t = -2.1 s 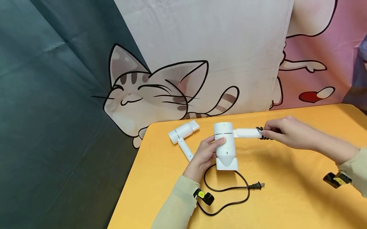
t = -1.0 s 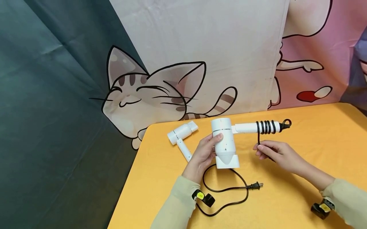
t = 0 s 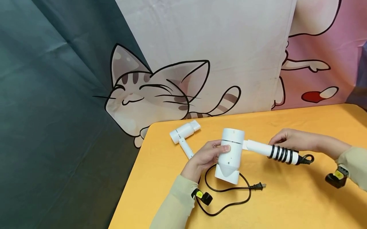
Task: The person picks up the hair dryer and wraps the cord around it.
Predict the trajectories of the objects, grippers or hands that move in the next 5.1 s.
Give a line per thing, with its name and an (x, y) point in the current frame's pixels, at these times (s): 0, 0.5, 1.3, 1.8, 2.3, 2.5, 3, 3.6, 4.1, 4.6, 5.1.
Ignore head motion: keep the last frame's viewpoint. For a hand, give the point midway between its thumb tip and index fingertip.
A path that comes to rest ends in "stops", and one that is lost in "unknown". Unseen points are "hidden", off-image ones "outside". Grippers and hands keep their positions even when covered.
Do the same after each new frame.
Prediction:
white hair dryer with black cord: (237, 148) (236, 152) (237, 155) (237, 155) (238, 154) (238, 154) (238, 153) (243, 150) (252, 140) (273, 121) (291, 115)
left hand: (232, 147) (232, 149) (232, 150) (233, 149) (234, 147) (234, 147) (234, 146) (239, 143) (234, 130) (215, 131) (207, 141)

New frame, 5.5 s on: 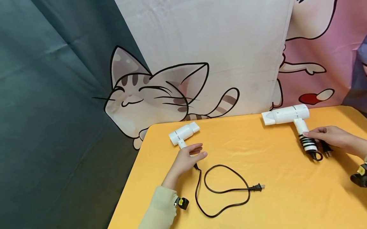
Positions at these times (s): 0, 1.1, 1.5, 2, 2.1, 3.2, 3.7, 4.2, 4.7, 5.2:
left hand: (205, 149) (209, 154) (209, 155) (211, 153) (211, 152) (187, 135) (183, 145) (179, 141) (180, 133) (186, 128)

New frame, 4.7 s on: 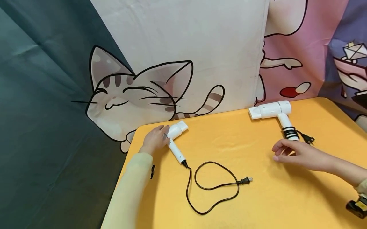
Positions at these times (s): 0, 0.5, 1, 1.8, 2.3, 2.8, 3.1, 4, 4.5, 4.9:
white hair dryer with black cord: (173, 136) (173, 136) (175, 133) (179, 132) (191, 130) (204, 131) (208, 132) (213, 138) (221, 138) (222, 141)
left hand: (168, 133) (174, 128) (175, 130) (181, 126) (192, 119) (204, 116) (207, 117) (206, 117) (204, 122) (208, 125)
right hand: (276, 155) (275, 157) (273, 158) (259, 148) (239, 137) (226, 140) (226, 144) (238, 144) (248, 142) (250, 144)

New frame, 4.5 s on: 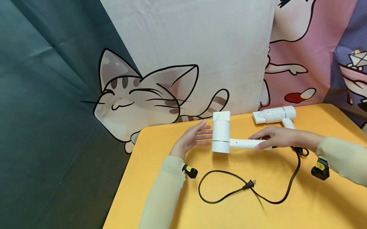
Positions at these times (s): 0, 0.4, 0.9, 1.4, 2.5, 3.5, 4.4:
white hair dryer with black cord: (226, 140) (226, 142) (227, 143) (220, 141) (215, 133) (216, 135) (213, 142)
left hand: (208, 124) (212, 128) (220, 132) (214, 132) (209, 126) (208, 126) (208, 132)
right hand: (252, 146) (254, 147) (254, 148) (256, 138) (248, 134) (258, 143) (255, 133)

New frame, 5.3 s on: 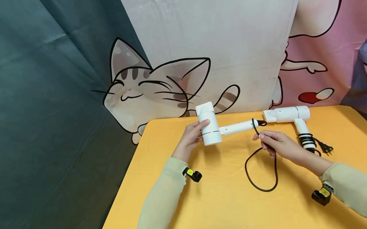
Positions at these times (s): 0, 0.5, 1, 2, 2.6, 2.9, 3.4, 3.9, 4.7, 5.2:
white hair dryer with black cord: (216, 130) (216, 129) (216, 135) (218, 141) (213, 134) (212, 133) (214, 132) (215, 133) (219, 135) (219, 138)
left hand: (209, 121) (208, 122) (209, 128) (213, 132) (207, 126) (206, 124) (207, 123) (208, 125) (213, 126) (213, 130)
right hand: (258, 138) (259, 143) (267, 144) (261, 133) (257, 132) (256, 139) (253, 150) (251, 154) (259, 154) (261, 155)

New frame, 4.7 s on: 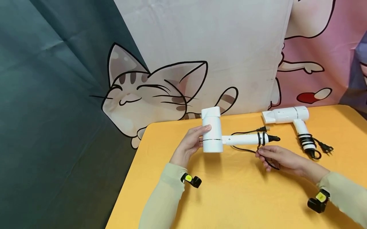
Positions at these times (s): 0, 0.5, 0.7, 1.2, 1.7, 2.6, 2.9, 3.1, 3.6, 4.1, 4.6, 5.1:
white hair dryer with black cord: (218, 137) (218, 140) (217, 144) (217, 145) (217, 148) (217, 140) (215, 136) (213, 134) (213, 132) (214, 132) (215, 136) (218, 144)
left hand: (212, 129) (212, 132) (211, 134) (211, 135) (212, 137) (211, 128) (208, 126) (206, 124) (205, 123) (205, 124) (207, 128) (211, 134)
right hand: (258, 156) (261, 157) (263, 157) (263, 150) (258, 146) (253, 143) (255, 146) (254, 149) (247, 152) (249, 152) (254, 148) (262, 148)

